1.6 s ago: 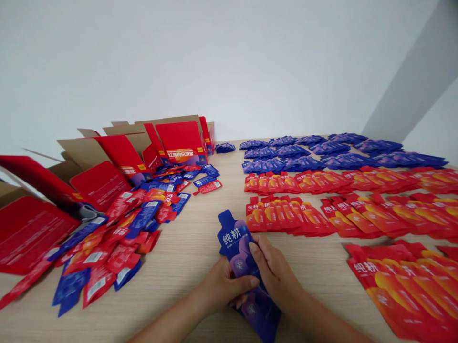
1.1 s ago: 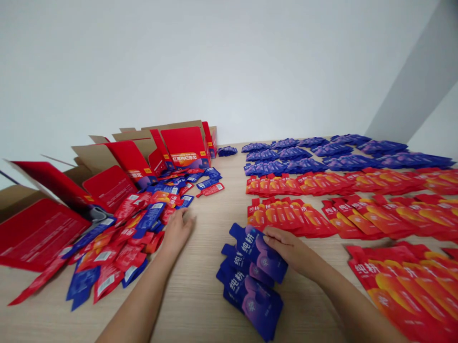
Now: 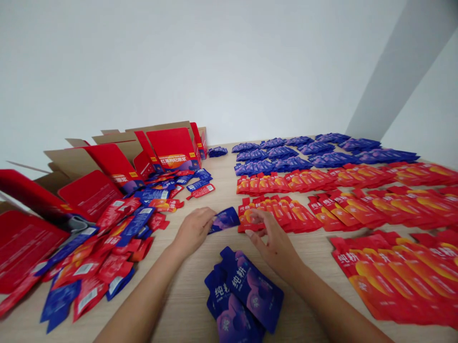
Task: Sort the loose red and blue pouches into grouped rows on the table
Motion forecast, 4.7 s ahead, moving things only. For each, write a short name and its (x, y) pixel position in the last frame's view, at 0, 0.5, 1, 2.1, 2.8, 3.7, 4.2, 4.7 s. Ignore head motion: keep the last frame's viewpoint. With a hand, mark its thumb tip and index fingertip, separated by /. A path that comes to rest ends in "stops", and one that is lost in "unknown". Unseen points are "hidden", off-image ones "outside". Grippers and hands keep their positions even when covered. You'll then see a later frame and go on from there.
blue pouch: (221, 221) (249, 228) (246, 247) (284, 277) (301, 290) stops
blue pouch: hidden hidden hidden (148, 201) (265, 232) (261, 267) (256, 265) (246, 272)
left hand: (215, 219)/(219, 224) (236, 229)/(239, 238) (265, 265)/(255, 264) (155, 205)/(153, 214) (261, 238)/(253, 242) (235, 226)/(233, 230) (201, 186)/(198, 182) (187, 185)/(188, 187)
right hand: (250, 231)/(251, 213) (266, 218)/(260, 222) (252, 230)/(254, 242) (257, 236)/(259, 239) (272, 209)/(275, 219) (265, 254)/(287, 267) (257, 242)/(269, 248) (247, 256)/(257, 252)

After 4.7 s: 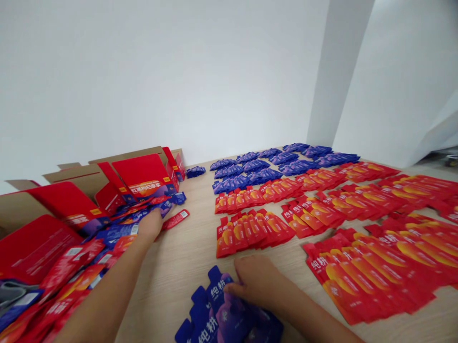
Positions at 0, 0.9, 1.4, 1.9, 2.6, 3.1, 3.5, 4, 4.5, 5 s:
stack of blue pouches: (223, 324) (223, 324) (223, 324) (223, 324) (223, 324) (223, 324) (223, 324) outside outside (228, 321)
blue pouch: (228, 307) (231, 320) hidden hidden hidden hidden hidden hidden hidden hidden
blue pouch: (162, 209) (233, 239) (241, 298) (244, 297) (244, 297) hidden hidden hidden hidden hidden
blue pouch: (178, 198) (178, 198) (178, 198) (180, 197) (210, 259) (210, 266) (251, 301) hidden hidden hidden
left hand: (161, 214)/(164, 216) (237, 257)/(231, 252) (188, 220)/(190, 223) (189, 203)/(185, 200) (196, 225)/(195, 232) (232, 278)/(224, 297) (172, 339)/outside (216, 338)/(220, 331) (244, 317)/(225, 290) (230, 314)/(201, 282)
right hand: (227, 287)/(238, 278) (232, 237)/(234, 247) (235, 277)/(238, 273) (232, 297)/(242, 286) (221, 257)/(221, 259) (221, 257)/(227, 268) (252, 278)/(258, 292) (252, 312)/(245, 291) (252, 332)/(242, 288) (245, 337)/(241, 272)

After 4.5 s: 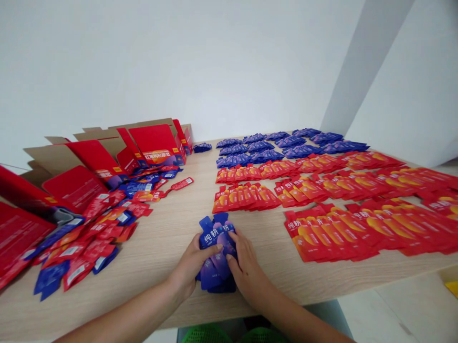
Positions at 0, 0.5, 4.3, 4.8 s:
stack of blue pouches: (218, 253) (218, 234) (207, 160) (204, 159)
left hand: (225, 244)/(215, 231) (214, 238)/(196, 221) unknown
right hand: (230, 257)/(228, 233) (222, 250)/(227, 219) (205, 154)/(208, 153) (203, 153)/(205, 152)

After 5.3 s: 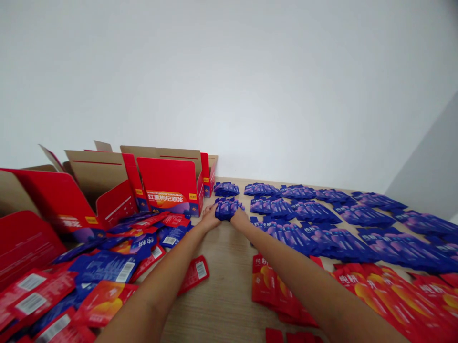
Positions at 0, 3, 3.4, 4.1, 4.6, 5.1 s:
left hand: (219, 223)/(218, 203) (144, 295)/(140, 273) (147, 295)/(142, 277) outside unknown

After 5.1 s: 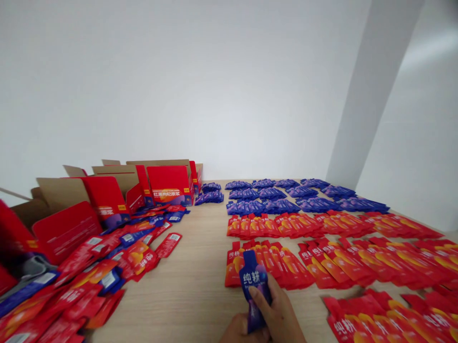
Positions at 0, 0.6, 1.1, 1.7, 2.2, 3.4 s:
blue pouch: (255, 290) (242, 337) outside outside stops
blue pouch: hidden hidden hidden (208, 250) (241, 303) (245, 292)
left hand: (273, 324)/outside (190, 237)/(193, 242) (159, 227)/(163, 228) (196, 223)/(195, 233) (236, 253)/(237, 262) (246, 264)/(243, 270)
right hand: (250, 286)/(250, 276) (243, 306)/(237, 299) unknown

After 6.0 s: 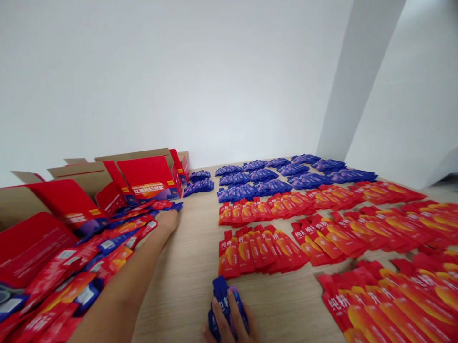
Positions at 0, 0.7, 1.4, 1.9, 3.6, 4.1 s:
blue pouch: (227, 310) (241, 320) stops
blue pouch: hidden (241, 237) (243, 249) (261, 288) (285, 315) (285, 315)
left hand: (181, 214)/(177, 211) (241, 264)/(241, 262) (257, 305)/(247, 295) outside/(245, 307) unknown
right hand: (204, 331)/(198, 314) (245, 279)/(246, 308) (247, 281)/(253, 297) (253, 290)/(251, 270) unknown

